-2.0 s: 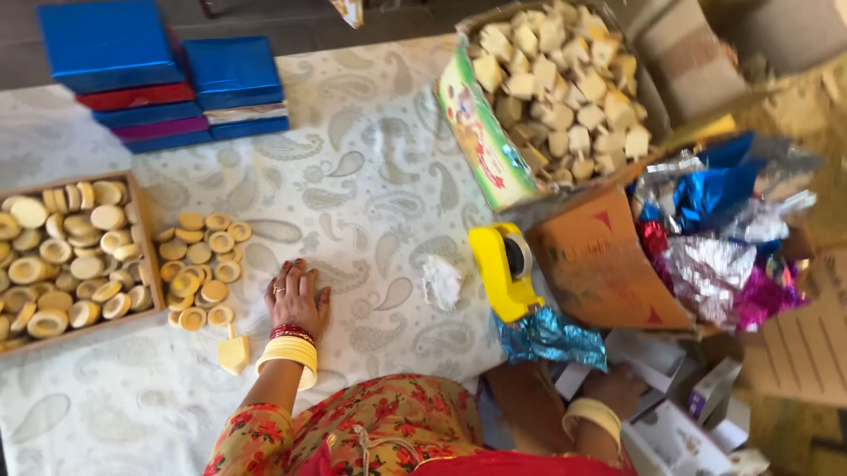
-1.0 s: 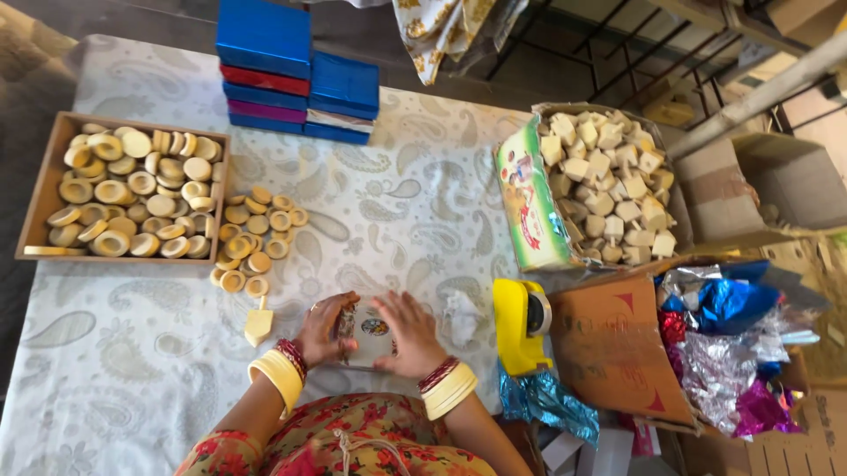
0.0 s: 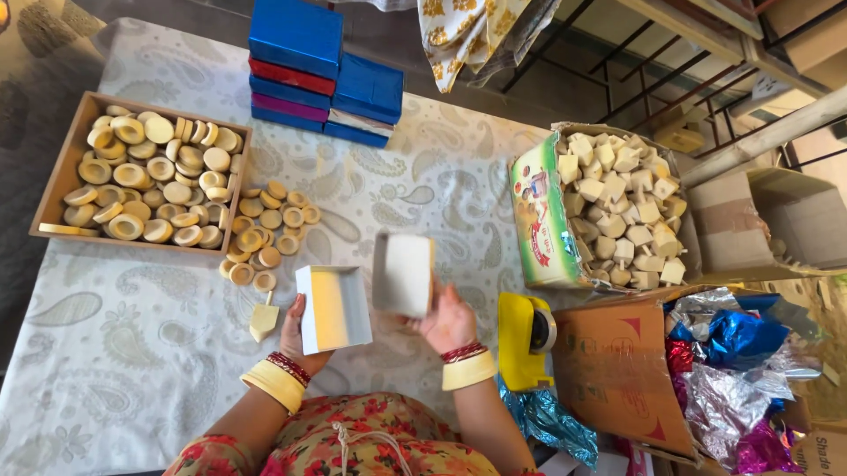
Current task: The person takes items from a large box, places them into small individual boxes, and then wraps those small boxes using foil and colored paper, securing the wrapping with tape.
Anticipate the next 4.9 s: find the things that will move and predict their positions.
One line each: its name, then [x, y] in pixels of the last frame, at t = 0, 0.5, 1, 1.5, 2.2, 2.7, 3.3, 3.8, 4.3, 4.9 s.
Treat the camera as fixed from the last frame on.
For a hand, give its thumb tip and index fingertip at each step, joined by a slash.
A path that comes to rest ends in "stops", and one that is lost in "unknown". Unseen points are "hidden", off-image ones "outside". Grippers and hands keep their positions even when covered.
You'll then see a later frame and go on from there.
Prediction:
white small box base: [335, 308] [346, 312] [358, 318] [353, 341] [373, 327] [400, 299] [410, 258] [491, 162] [505, 168] [499, 212]
printed cream and pink box lid: [404, 274] [404, 236] stops
crumpled white cloth: [456, 331] [449, 331] [410, 300] hidden hidden hidden hidden hidden hidden hidden
left hand: [298, 294]/[328, 287] [310, 299]/[344, 295] [345, 298]/[366, 290] [325, 315]/[355, 303] [350, 318]/[378, 304] [374, 278]/[407, 275] [375, 247]/[396, 245] [538, 427]/[574, 402] [371, 277]/[388, 244] unknown
right hand: [447, 285]/[421, 267] [448, 335]/[446, 316] [391, 330]/[388, 312] [378, 345]/[381, 325] [399, 311]/[401, 299] [405, 309]/[395, 306] [416, 328]/[416, 304] [497, 187]/[492, 177] [521, 189]/[510, 174] [510, 260]/[519, 249]

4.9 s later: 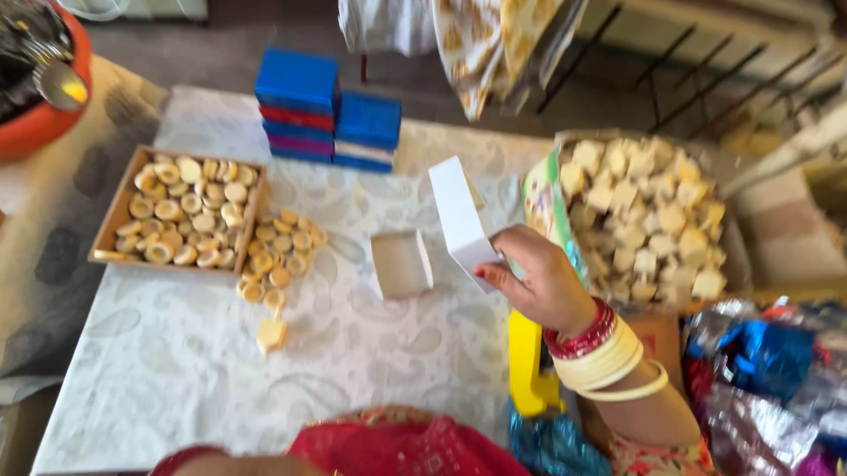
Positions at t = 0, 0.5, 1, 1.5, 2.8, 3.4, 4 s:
white small box base: [464, 222] [423, 299] [412, 279] [385, 283] [380, 287] [399, 307] [432, 296]
right hand: [478, 270]/[490, 259] [433, 329]/[437, 317] [418, 320]/[422, 305] [405, 368]/[402, 343] [393, 334]/[389, 326] [432, 287]/[430, 281] [412, 342]/[404, 317]

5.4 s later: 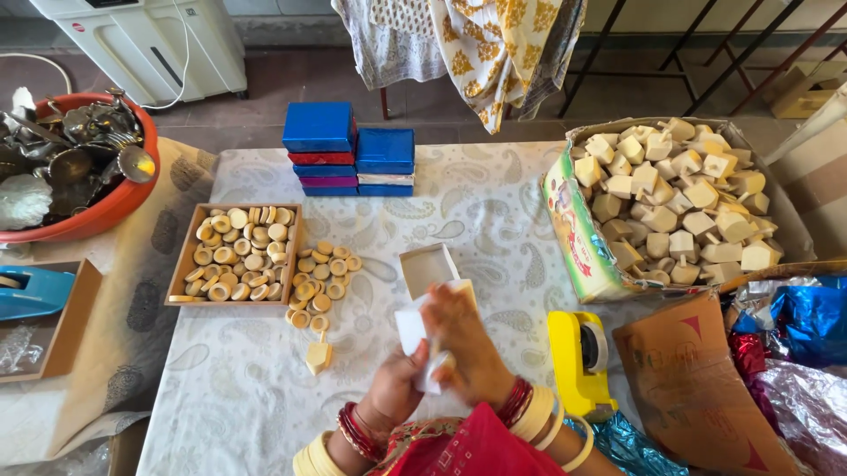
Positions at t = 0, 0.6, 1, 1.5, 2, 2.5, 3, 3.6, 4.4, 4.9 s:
white small box base: [426, 333] [444, 330] [450, 329] [424, 310] [460, 352] [459, 337] [452, 347] [458, 340] [423, 367] [432, 356]
crumpled white cloth: [441, 366] [476, 285] [476, 262] [460, 286] [445, 310] [475, 316] [473, 315] [473, 326] [418, 326] [436, 326]
left hand: [416, 345]/[437, 334] [454, 384]/[460, 355] [460, 393]/[467, 348] [450, 368]/[445, 328] [449, 420]/[464, 347] [458, 383]/[478, 360] [471, 406]/[474, 357] [470, 408]/[475, 381] [423, 332]/[434, 320] [412, 332]/[432, 315]
right hand: [435, 370]/[425, 310] [482, 299]/[467, 251] [471, 291]/[458, 245] [429, 321]/[407, 302] [472, 301]/[439, 292] [472, 290]/[447, 269] [473, 296]/[448, 290] [478, 294]/[455, 293] [426, 295]/[416, 290] [454, 310]/[433, 281]

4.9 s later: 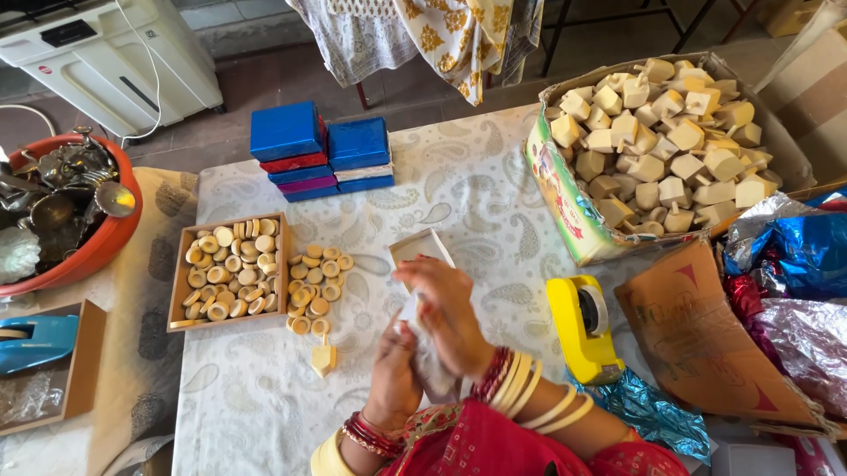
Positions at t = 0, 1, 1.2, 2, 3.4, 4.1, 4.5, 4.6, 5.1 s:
white small box base: [426, 344] [393, 314] [414, 328] [415, 322] [407, 319] [425, 320] [460, 334] [475, 330] [513, 300]
printed cream and pink box lid: [420, 251] [420, 251] [420, 251] [420, 251] [420, 251] [420, 251] [420, 251] [420, 251] [435, 259]
crumpled white cloth: [418, 315] [454, 325] [444, 250] [422, 356] [415, 359] [423, 345] [445, 359] [456, 357] [490, 310]
left hand: [402, 323]/[421, 303] [324, 318]/[405, 284] [344, 321]/[426, 292] [347, 342]/[402, 285] [393, 365]/[391, 280] [371, 320]/[416, 277] [412, 296]/[458, 297] [429, 297]/[466, 299] [454, 310]/[447, 289]
right hand: [432, 296]/[411, 270] [470, 305]/[463, 294] [439, 286]/[442, 273] [435, 358]/[409, 342] [416, 356]/[405, 331] [418, 347]/[418, 316] [448, 384]/[432, 355] [460, 375]/[449, 351] [491, 319]/[491, 306]

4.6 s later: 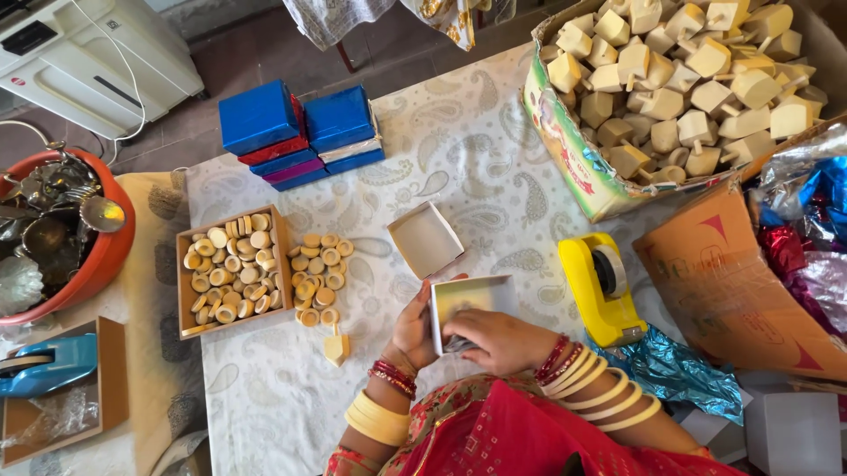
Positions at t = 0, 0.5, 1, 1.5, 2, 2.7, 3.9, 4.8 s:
white small box base: [472, 313] [511, 275] [514, 282] stops
printed cream and pink box lid: [425, 239] [426, 239] [425, 298] [408, 288] [446, 312] [421, 308] [436, 291] [435, 302]
crumpled white cloth: [457, 341] [489, 286] [451, 260] [438, 259] [460, 263] [464, 304] [416, 316] hidden
left hand: [423, 280]/[462, 276] [453, 284]/[445, 263] [419, 285]/[422, 272] [364, 288]/[387, 260] [389, 301]/[412, 279] [360, 308]/[428, 262] [378, 283]/[437, 249] [399, 299]/[424, 243]
right hand: [462, 359]/[448, 336] [491, 295]/[489, 283] [447, 315]/[458, 304] [443, 321]/[427, 287] [468, 267]/[454, 250] [473, 305]/[460, 305] [434, 313]/[424, 321] [451, 281]/[436, 266]

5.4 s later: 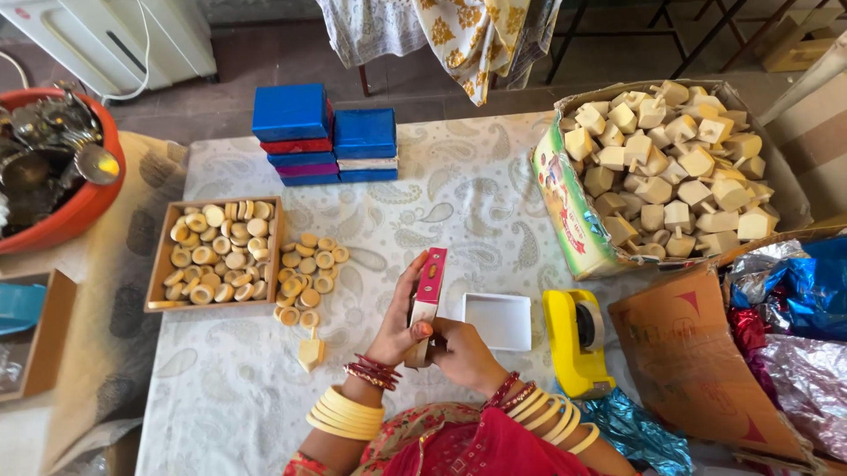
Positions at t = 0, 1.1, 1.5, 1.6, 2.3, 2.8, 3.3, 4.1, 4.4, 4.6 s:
white small box base: [498, 321] [498, 321] [495, 308] [490, 299] [453, 282] [524, 268] [542, 261] stops
printed cream and pink box lid: [426, 304] [421, 284] [416, 282] [414, 284] [401, 286] [470, 257] [481, 251] stops
crumpled white cloth: hidden hidden hidden hidden hidden hidden [482, 334] [499, 338] stops
wooden spinning top: [311, 352] [311, 352] [311, 352] [311, 352] [311, 352] [311, 352] [311, 352] [393, 296] stops
left hand: [421, 329]/[421, 255] [391, 301]/[376, 289] [428, 323]/[425, 309] [419, 322]/[422, 314] [402, 322]/[411, 318] [467, 296]/[477, 284] [362, 343]/[346, 328] [394, 322]/[377, 317] stops
right hand: [429, 350]/[420, 336] [510, 371]/[511, 368] [493, 347]/[498, 339] [487, 335]/[491, 334] [454, 312]/[456, 313] [518, 292]/[522, 280] [489, 353]/[477, 331] [638, 162]/[642, 122] [632, 161]/[631, 123] [634, 160]/[620, 136]

